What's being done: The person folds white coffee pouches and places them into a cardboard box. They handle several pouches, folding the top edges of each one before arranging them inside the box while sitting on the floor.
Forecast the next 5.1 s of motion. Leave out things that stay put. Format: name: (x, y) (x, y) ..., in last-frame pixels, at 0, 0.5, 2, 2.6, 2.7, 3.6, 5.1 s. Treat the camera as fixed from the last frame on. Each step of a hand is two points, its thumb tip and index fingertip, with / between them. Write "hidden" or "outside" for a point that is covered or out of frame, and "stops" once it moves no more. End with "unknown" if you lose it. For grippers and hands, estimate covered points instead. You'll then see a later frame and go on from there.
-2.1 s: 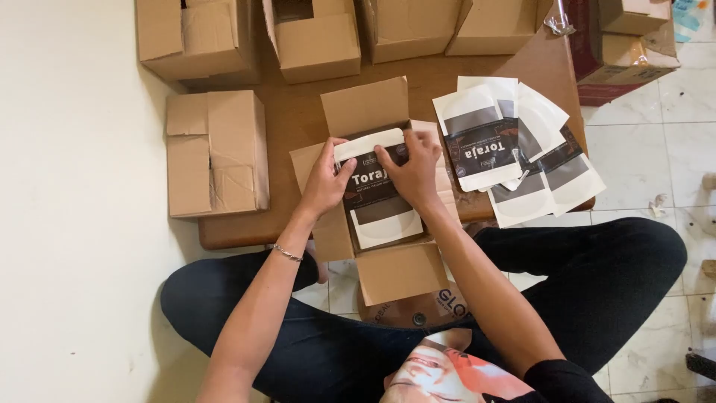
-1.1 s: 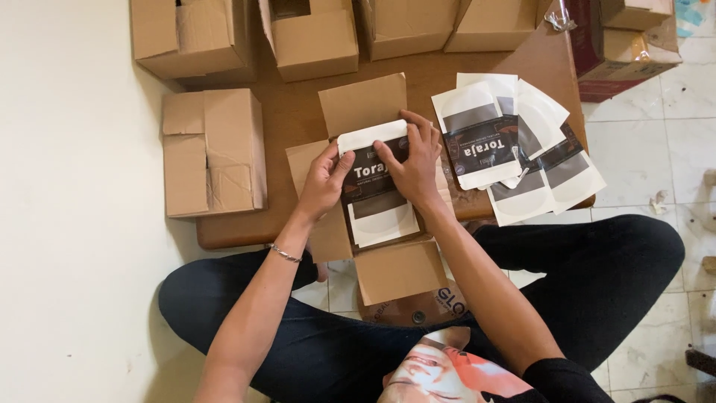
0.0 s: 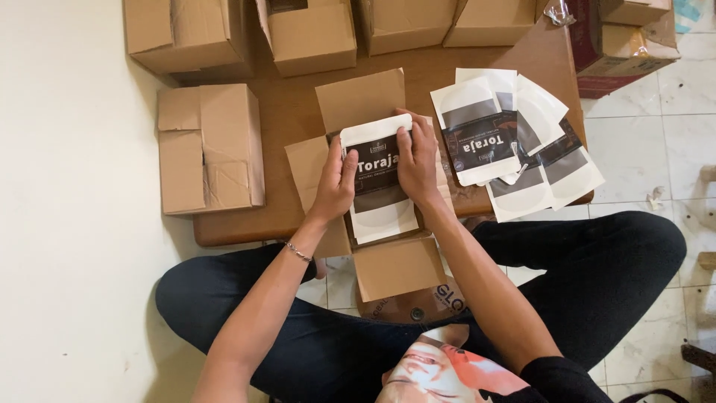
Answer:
left hand: (353, 153)/(358, 128) (353, 153)/(358, 130) (356, 155)/(351, 132) (358, 155)/(354, 132) (357, 157)/(353, 134) (365, 161)/(366, 143) (369, 179)/(373, 151)
right hand: (399, 127)/(391, 123) (380, 137)/(391, 121) (370, 140)/(397, 129) (366, 141)/(400, 122) (366, 142)/(398, 117) (381, 135)/(382, 112) (357, 154)/(376, 123)

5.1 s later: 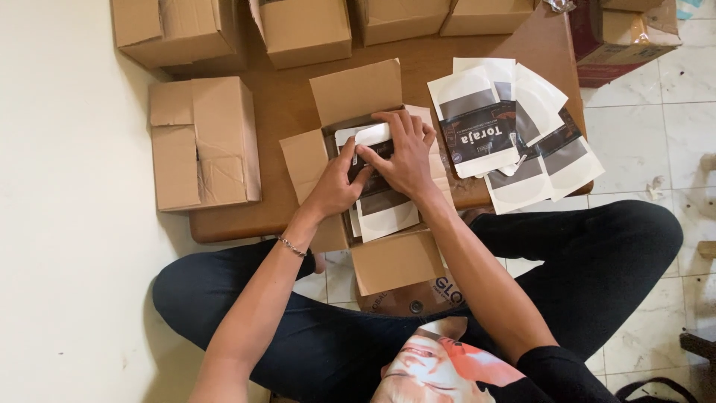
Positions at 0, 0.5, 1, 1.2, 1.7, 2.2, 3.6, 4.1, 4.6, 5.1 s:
left hand: (365, 174)/(369, 145) (365, 169)/(365, 136) (364, 169)/(365, 139) (360, 155)/(363, 136) (345, 151)/(344, 132) (351, 147)/(353, 123) (341, 150)/(350, 137) (369, 146)/(356, 153) (344, 157)/(353, 155) (360, 148)/(356, 151)
right hand: (353, 148)/(371, 116) (373, 136)/(372, 114) (396, 133)/(374, 119) (393, 135)/(378, 114) (405, 123)/(392, 101) (386, 131)/(400, 105) (402, 125)/(396, 140) stops

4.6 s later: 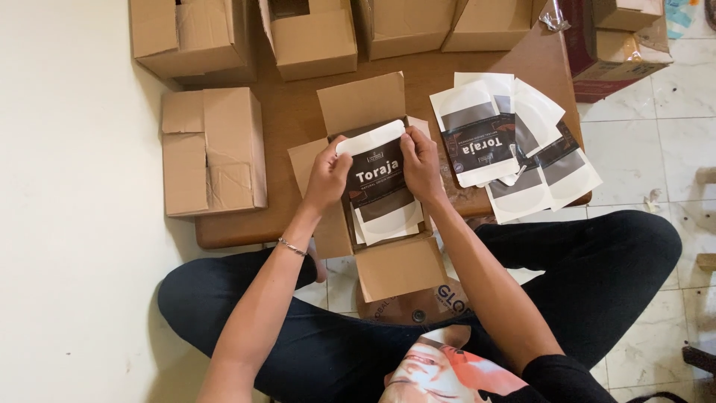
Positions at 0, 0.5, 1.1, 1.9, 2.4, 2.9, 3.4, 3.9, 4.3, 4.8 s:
left hand: (347, 163)/(356, 162) (363, 155)/(360, 158) (367, 154)/(360, 154) (358, 154)/(357, 149) (352, 156)/(355, 155) (376, 153)/(351, 147) (370, 154)/(349, 146) (361, 155)/(343, 146) (367, 156)/(346, 142) (378, 156)/(343, 151)
right hand: (404, 134)/(396, 148) (401, 135)/(395, 146) (402, 133)/(396, 145) (402, 131)/(396, 143) (399, 135)/(395, 147) (393, 141)/(400, 163) (391, 149)/(392, 164) (382, 152)/(387, 170) (382, 155)/(385, 172) (377, 158)/(380, 173)

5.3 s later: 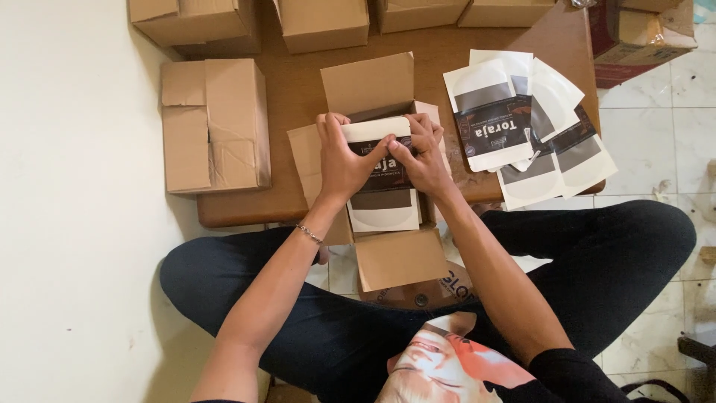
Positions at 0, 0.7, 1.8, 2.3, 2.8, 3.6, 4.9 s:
left hand: (391, 138)/(350, 129) (372, 137)/(348, 129) (376, 133)/(345, 130) (398, 140)/(346, 130) (398, 143)/(346, 128) (389, 139)/(347, 129) (354, 129)/(353, 110)
right hand: (386, 144)/(384, 158) (415, 127)/(389, 124) (406, 135)/(392, 156) (401, 136)/(394, 160) (397, 144)/(384, 158) (395, 143)/(382, 155) (411, 120)/(410, 125)

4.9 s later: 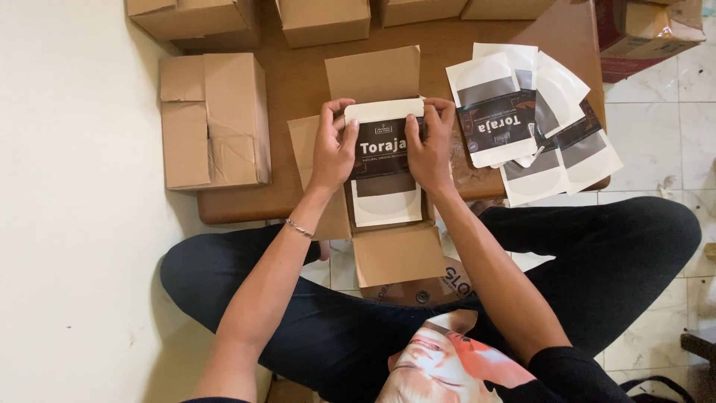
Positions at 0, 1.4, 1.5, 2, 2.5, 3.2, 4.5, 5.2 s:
left hand: (353, 126)/(352, 107) (367, 130)/(361, 117) (366, 128)/(361, 117) (366, 130)/(360, 119) (358, 135)/(363, 119) (359, 134)/(362, 121) (366, 133)/(361, 121) (359, 126)/(354, 114)
right hand: (410, 117)/(410, 122) (395, 123)/(407, 128) (395, 122)/(407, 128) (393, 122)/(406, 126) (402, 112)/(396, 121) (390, 124)/(398, 128) (397, 125)/(401, 125) (383, 131)/(409, 106)

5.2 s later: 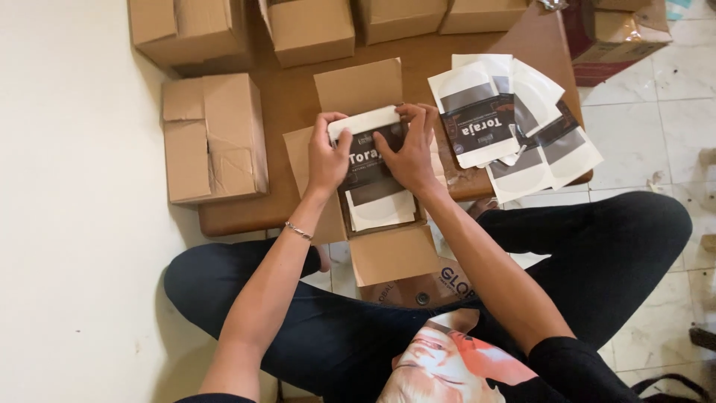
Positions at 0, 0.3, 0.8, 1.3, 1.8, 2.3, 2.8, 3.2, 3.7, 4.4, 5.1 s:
white Toraja coffee pouch with dark label: (374, 165) (375, 163) (399, 180) (406, 161) (422, 150) (392, 166) (378, 174) (379, 162) (377, 168) stops
left hand: (351, 132)/(346, 121) (345, 125)/(351, 126) (380, 173)/(371, 133) (384, 163)/(367, 126) (359, 149)/(358, 124) (353, 145)/(355, 145) (349, 144)/(353, 142) (347, 147)/(355, 137) (343, 142)/(351, 131) stops
right hand: (374, 136)/(398, 112) (361, 149)/(377, 128) (391, 176)/(383, 141) (416, 158)/(396, 126) (461, 143)/(443, 108) (414, 133)/(414, 123) (398, 137)/(401, 134) (400, 120)/(396, 126) (392, 121)/(386, 113) (397, 118)/(389, 110) (399, 121)/(388, 108)

